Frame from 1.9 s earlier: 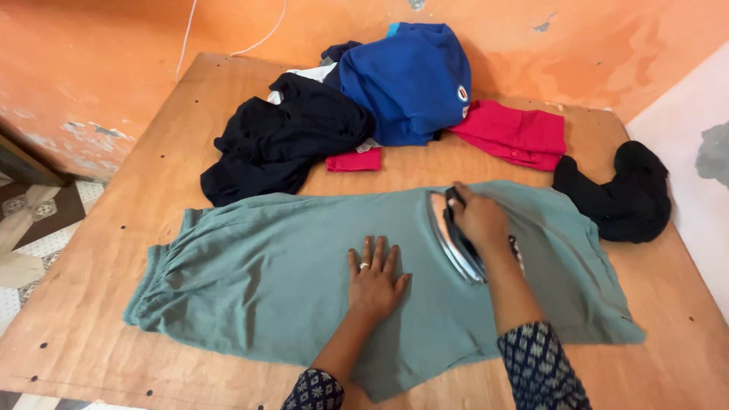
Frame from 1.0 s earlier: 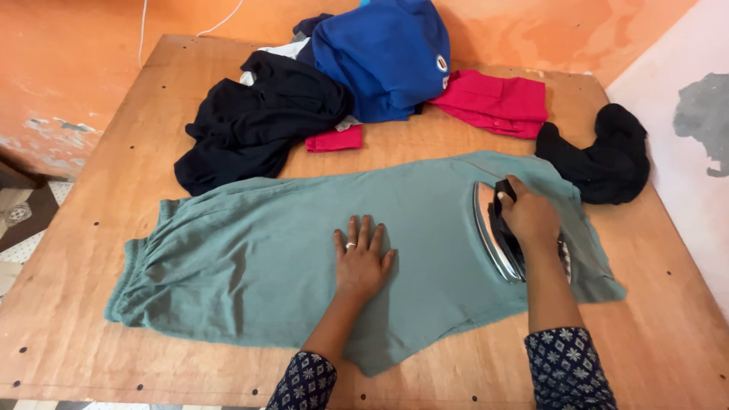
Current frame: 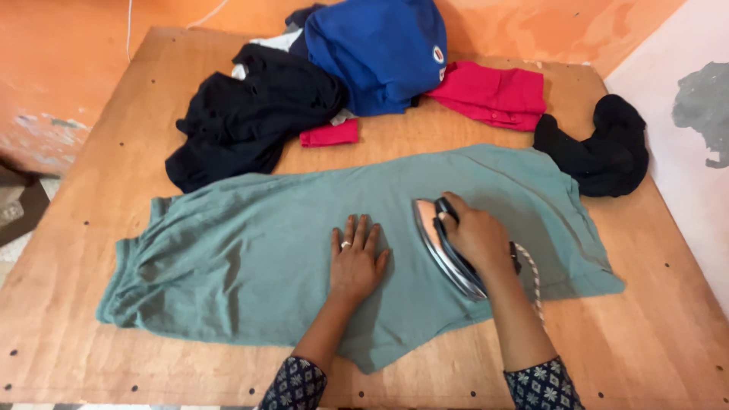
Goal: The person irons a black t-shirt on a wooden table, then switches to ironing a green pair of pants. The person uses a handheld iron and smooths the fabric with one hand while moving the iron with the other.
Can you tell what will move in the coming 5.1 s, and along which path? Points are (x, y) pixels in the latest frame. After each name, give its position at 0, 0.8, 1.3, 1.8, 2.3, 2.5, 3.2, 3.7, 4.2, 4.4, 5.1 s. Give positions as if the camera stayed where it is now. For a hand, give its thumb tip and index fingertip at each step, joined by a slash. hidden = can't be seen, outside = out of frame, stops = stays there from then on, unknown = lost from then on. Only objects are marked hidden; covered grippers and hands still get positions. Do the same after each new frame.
black and chrome clothes iron: (454, 249) (422, 260) (416, 215) (461, 220) (434, 261) (437, 226) (454, 261) (457, 237) (447, 197) (436, 223) (501, 237)
left hand: (385, 253)/(374, 225) (361, 253)/(345, 227) (362, 254)/(346, 229) (362, 255)/(346, 230) (367, 249)/(351, 223) (376, 244)/(362, 217) (366, 241)/(362, 219) stops
right hand: (444, 217)/(448, 193) (405, 233)/(405, 209) (402, 183)/(406, 161) (452, 185)/(458, 166) (422, 231)/(425, 207) (427, 197)/(433, 176) (439, 231)/(445, 210) (448, 206)/(454, 187) (439, 159)/(448, 146) (424, 192)/(429, 172) (498, 198)/(508, 185)

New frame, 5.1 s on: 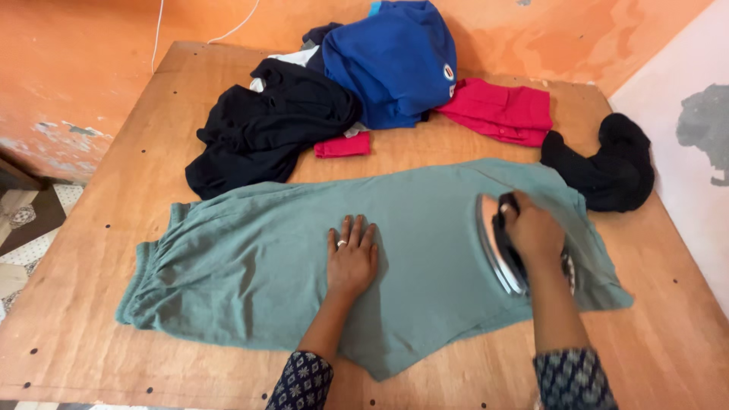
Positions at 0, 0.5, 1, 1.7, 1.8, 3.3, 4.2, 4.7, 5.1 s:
black and chrome clothes iron: (508, 245) (459, 215) (413, 248) (354, 250) (356, 232) (295, 335) (393, 261) (397, 260) (403, 234)
left hand: (374, 246)/(370, 223) (374, 243)/(368, 220) (324, 235)/(316, 215) (278, 237)/(267, 215) (279, 237)/(267, 216) (258, 244)/(256, 220) (334, 262)/(315, 231) stops
right hand: (505, 206)/(515, 193) (450, 183)/(458, 165) (393, 224)/(392, 202) (329, 222)/(333, 199) (336, 201)/(344, 180) (270, 344)/(260, 316) (392, 233)/(394, 209) (389, 228)/(394, 208) (401, 201)/(407, 182)

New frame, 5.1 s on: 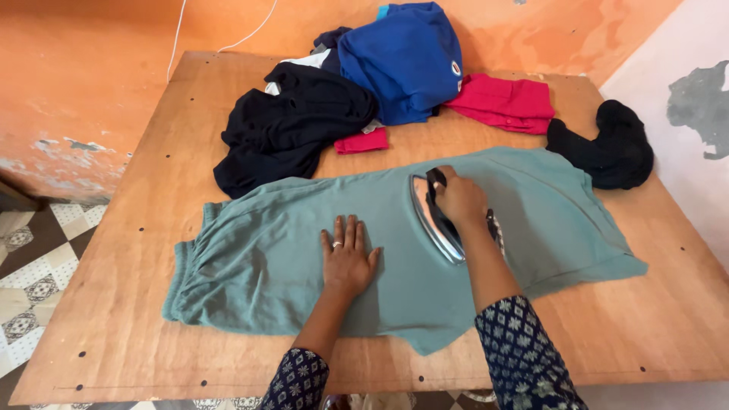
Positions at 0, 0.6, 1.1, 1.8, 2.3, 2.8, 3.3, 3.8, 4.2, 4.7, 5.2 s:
black and chrome clothes iron: (441, 219) (458, 213) (456, 230) (458, 236) (489, 228) (474, 228) (467, 240) (454, 247) (447, 227) (465, 235) (462, 246)
left hand: (378, 249)/(358, 221) (405, 244)/(390, 219) (406, 243)/(391, 218) (407, 243)/(392, 218) (406, 243)/(391, 218) (405, 245)/(391, 220) (395, 240)/(389, 219) (392, 243)/(391, 222) (391, 247)/(391, 225) (385, 244)/(384, 216) (387, 243)/(386, 214)
right hand: (438, 188)/(442, 170) (454, 181)/(458, 163) (452, 201)/(451, 181) (452, 208)/(453, 187) (488, 195)/(492, 176) (473, 196)/(473, 177) (463, 208)/(462, 188) (449, 214)/(443, 196) (444, 190)/(444, 172) (461, 205)/(458, 187) (455, 218)/(452, 199)

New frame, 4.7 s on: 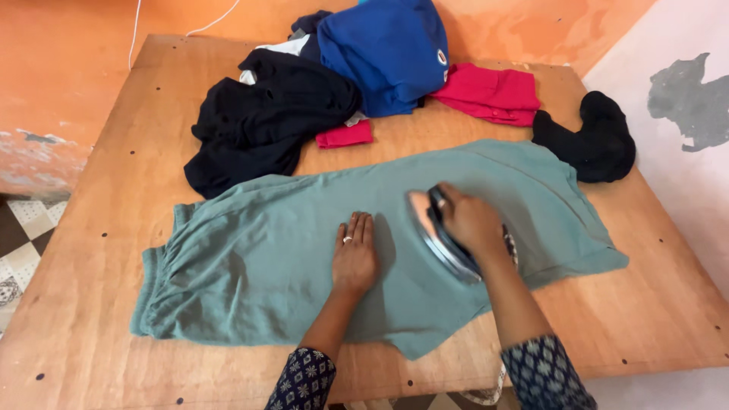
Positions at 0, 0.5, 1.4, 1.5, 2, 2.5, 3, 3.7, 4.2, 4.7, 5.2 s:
black and chrome clothes iron: (448, 236) (444, 247) (457, 239) (458, 229) (447, 227) (465, 201) (497, 233) (510, 238) (506, 233) (481, 207) (482, 222)
left hand: (367, 245)/(366, 216) (369, 244)/(368, 214) (384, 249)/(371, 224) (383, 247)/(368, 221) (406, 239)/(382, 215) (411, 238)/(395, 215) (411, 239)/(395, 216) (412, 240)/(396, 217) (410, 238)/(395, 217) (411, 241)/(396, 217) (406, 237)/(394, 217)
right hand: (443, 205)/(441, 186) (438, 219)/(435, 198) (448, 207)/(447, 187) (451, 196)/(450, 177) (439, 198)/(438, 180) (461, 169)/(465, 152) (491, 202)/(491, 184) (505, 206)/(505, 186) (500, 199)/(500, 183) (477, 175)/(479, 155) (472, 192)/(470, 175)

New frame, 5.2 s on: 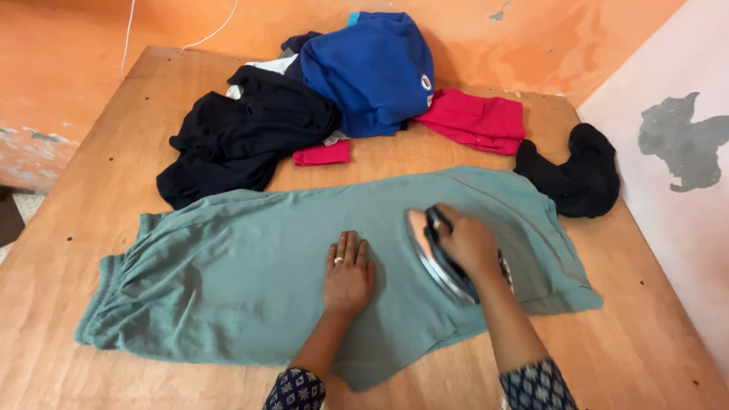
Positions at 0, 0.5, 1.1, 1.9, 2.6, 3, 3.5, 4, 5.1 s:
black and chrome clothes iron: (444, 255) (436, 265) (483, 256) (460, 251) (460, 251) (455, 295) (536, 261) (533, 268) (419, 303)
green pants: (345, 268) (345, 268) (345, 268) (336, 275) (347, 315) (362, 314) stops
left hand: (370, 263)/(361, 241) (379, 261)/(366, 235) (391, 265)/(379, 237) (415, 373)/(396, 316) (404, 369)/(393, 344) (395, 293)/(383, 260) (393, 296)/(382, 263) (375, 287)/(358, 251) (362, 275)/(351, 247)
right hand: (437, 223)/(437, 205) (428, 235)/(429, 215) (483, 224)/(491, 208) (546, 274)/(583, 261) (562, 302)/(585, 293) (456, 269)/(469, 259) (545, 237)/(558, 222) (542, 244)/(548, 217) (412, 276)/(418, 249)

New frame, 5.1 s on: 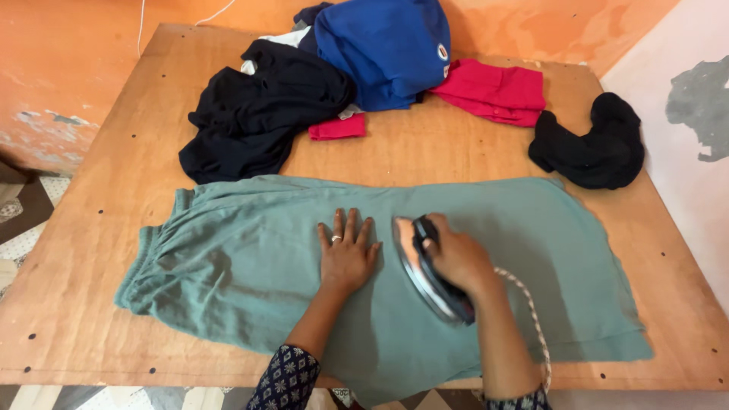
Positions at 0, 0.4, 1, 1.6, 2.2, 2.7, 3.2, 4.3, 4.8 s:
black and chrome clothes iron: (434, 270) (412, 220) (385, 237) (358, 268) (333, 242) (318, 220) (282, 237) (302, 287) (364, 250)
left hand: (378, 244)/(367, 218) (373, 247)/(362, 222) (301, 222)/(286, 196) (285, 221)/(281, 197) (260, 219)/(260, 196) (236, 229)/(232, 205) (216, 226)/(223, 203) (212, 222)/(217, 207) (215, 226)/(216, 206)
right hand: (428, 245)/(433, 219) (408, 192)/(411, 169) (366, 212)/(369, 189) (338, 251)/(334, 224) (310, 228)/(306, 204) (294, 195)/(293, 167) (256, 221)/(246, 193) (280, 283)/(265, 258) (344, 225)/(346, 199)

